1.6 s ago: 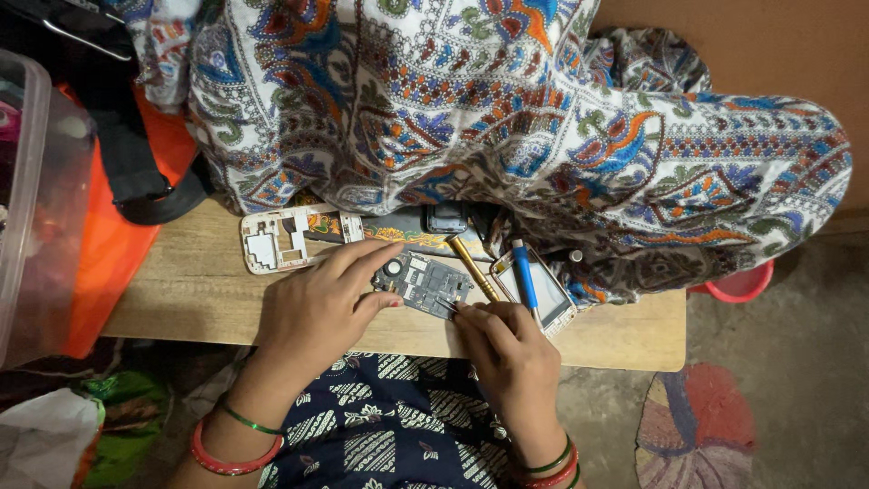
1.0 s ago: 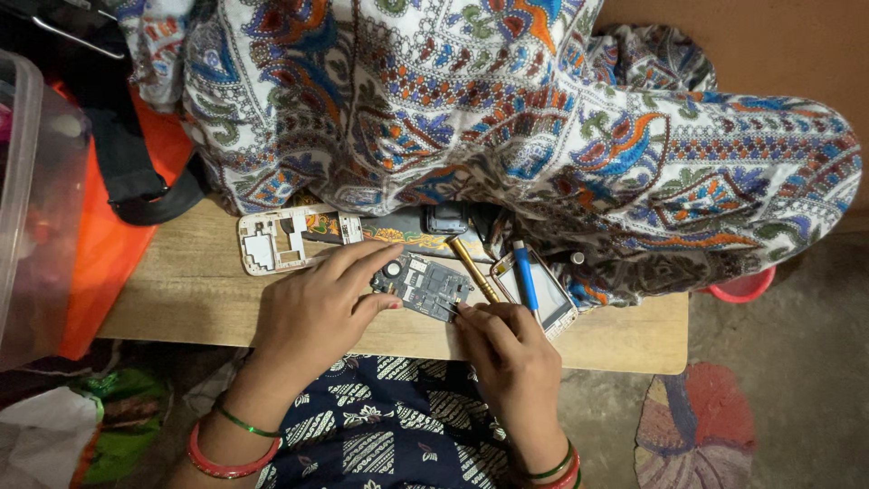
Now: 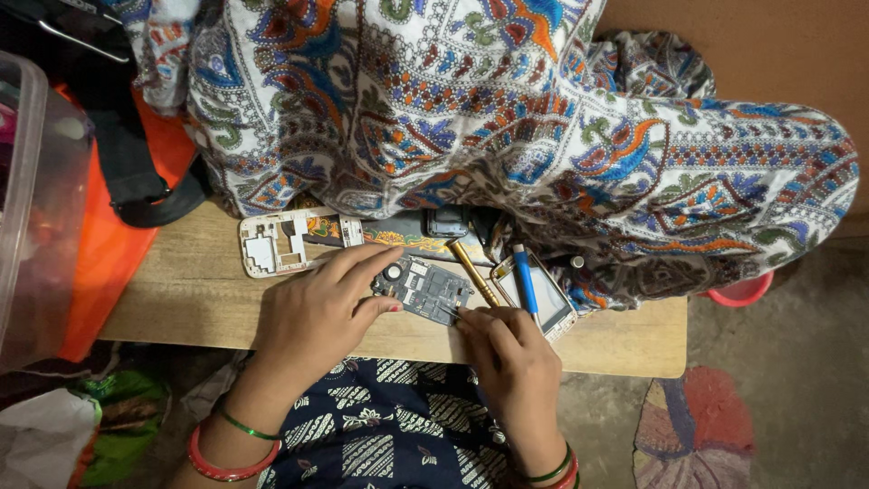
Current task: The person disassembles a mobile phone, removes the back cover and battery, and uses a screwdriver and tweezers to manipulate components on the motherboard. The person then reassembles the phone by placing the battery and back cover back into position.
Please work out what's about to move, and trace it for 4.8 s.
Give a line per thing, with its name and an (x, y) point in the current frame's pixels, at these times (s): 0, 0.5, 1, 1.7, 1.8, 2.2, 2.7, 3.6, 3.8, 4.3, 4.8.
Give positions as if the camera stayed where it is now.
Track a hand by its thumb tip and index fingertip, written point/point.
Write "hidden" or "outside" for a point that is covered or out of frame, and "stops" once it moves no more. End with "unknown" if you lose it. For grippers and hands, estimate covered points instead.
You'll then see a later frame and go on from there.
metal tweezers: (458, 315) (463, 312) (463, 314) (494, 302) (494, 300) (492, 303) (492, 319) (480, 300) (470, 300) stops
right hand: (467, 329)/(468, 313) (470, 323)/(476, 312) (470, 330)/(475, 314) (498, 320)/(504, 300) (502, 318)/(510, 300) (496, 320)/(502, 298) (500, 332)/(508, 314) (487, 320)/(495, 301) (475, 319)/(482, 298) (473, 323)/(476, 303) (473, 321)/(474, 301)

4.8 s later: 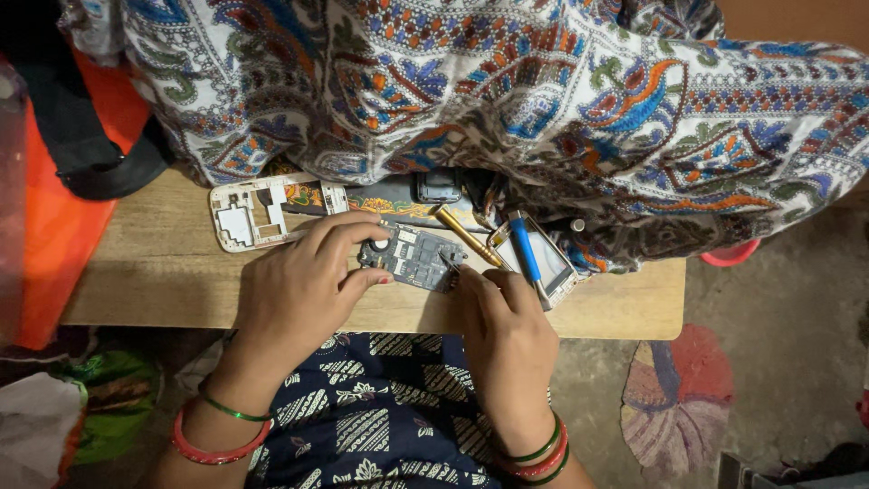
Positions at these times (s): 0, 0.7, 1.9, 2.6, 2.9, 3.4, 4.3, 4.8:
metal tweezers: (456, 268) (456, 268) (439, 275) (440, 277) (439, 275) (444, 268) stops
left hand: (389, 278)/(373, 235) (386, 278)/(371, 236) (390, 278)/(370, 204) (390, 281)/(369, 192) (393, 280)/(368, 194) (385, 279)/(362, 189) (359, 259)/(356, 209) (361, 258)/(362, 212)
right hand: (466, 292)/(467, 270) (465, 287)/(470, 268) (449, 294)/(451, 273) (442, 284)/(447, 259) (442, 279)/(449, 256) (444, 258)/(447, 240) (456, 270)/(456, 252) (460, 277)/(460, 260)

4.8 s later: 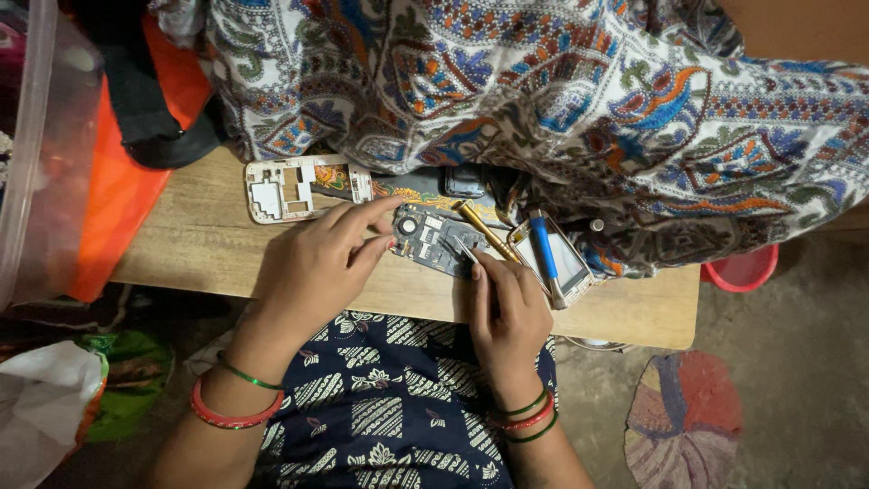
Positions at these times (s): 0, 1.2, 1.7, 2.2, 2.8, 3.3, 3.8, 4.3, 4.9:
phone motherboard with attached display: (437, 240) (437, 237) (437, 238) (438, 239) (437, 240) (441, 241) (448, 245) (432, 241) (412, 230)
metal tweezers: (467, 254) (407, 263) (409, 262) (408, 261) (409, 274) (485, 286) (509, 252) (504, 241) (521, 257)
left hand: (390, 242)/(395, 198) (391, 236)/(397, 200) (391, 237)/(397, 198) (392, 238)/(398, 200) (391, 237)/(397, 199) (391, 240)/(398, 199) (425, 276)/(419, 199) (413, 274)/(405, 191) (408, 295)/(393, 192)
right hand: (480, 269)/(482, 253) (422, 284)/(424, 264) (423, 283)/(424, 267) (421, 282)/(421, 264) (423, 296)/(425, 276) (490, 296)/(496, 283) (505, 264)/(517, 248) (507, 271)/(509, 239) (415, 274)/(435, 197)

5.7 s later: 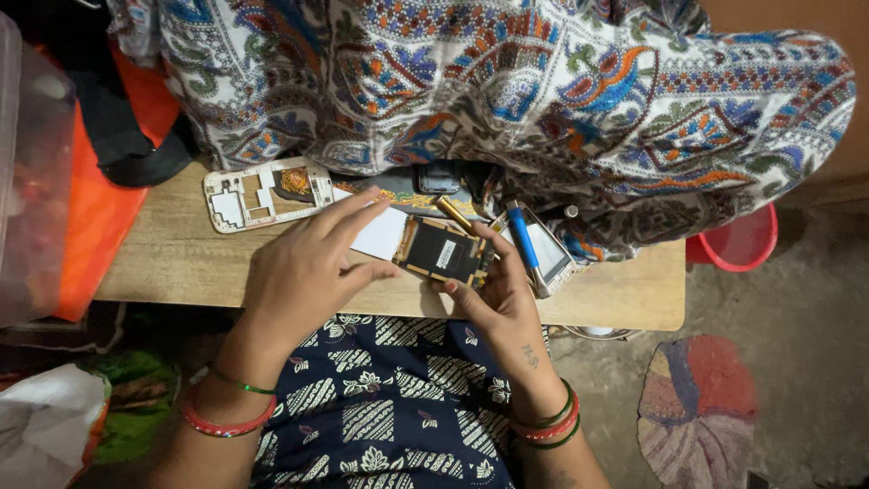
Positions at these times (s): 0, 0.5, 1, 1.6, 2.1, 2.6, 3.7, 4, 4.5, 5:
phone motherboard with attached display: (421, 244) (418, 254) (405, 253) stops
left hand: (397, 269)/(381, 197) (392, 276)/(377, 208) (381, 278)/(364, 214) (383, 276)/(365, 217) stops
right hand: (450, 285)/(475, 225) (473, 301)/(481, 243) (503, 289)/(508, 260) (505, 280)/(511, 265) (507, 289)/(513, 272) (509, 293)/(520, 278) (435, 279)/(435, 255) (504, 249)/(502, 231) (484, 260)/(485, 245) (502, 267)/(508, 252)

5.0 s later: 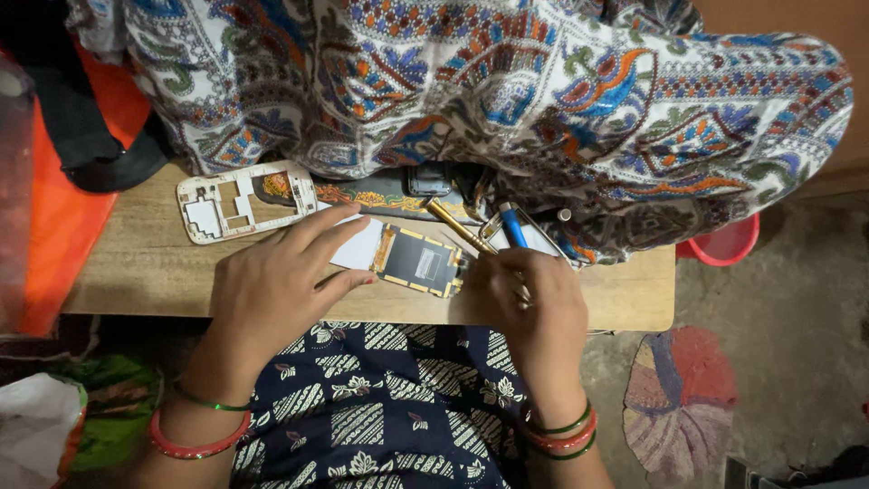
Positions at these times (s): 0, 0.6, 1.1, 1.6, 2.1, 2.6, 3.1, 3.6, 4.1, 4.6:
metal tweezers: (470, 250) (481, 273) (390, 276) stops
white phone housing frame: (247, 201) (247, 201) (247, 201) (247, 201) (247, 201) (247, 201) (245, 228) stops
left hand: (369, 278)/(357, 221) (374, 283)/(360, 222) (370, 283)/(356, 223) (371, 283)/(356, 223) (368, 284)/(379, 233) (364, 285)/(377, 227) (372, 275)/(393, 226) stops
right hand: (496, 274)/(502, 259) (497, 271)/(498, 253) (415, 294)/(404, 270) (418, 296)/(405, 273) (419, 296)/(400, 272) (418, 300)/(400, 272) (416, 297)/(401, 269) (419, 298)/(402, 269) stops

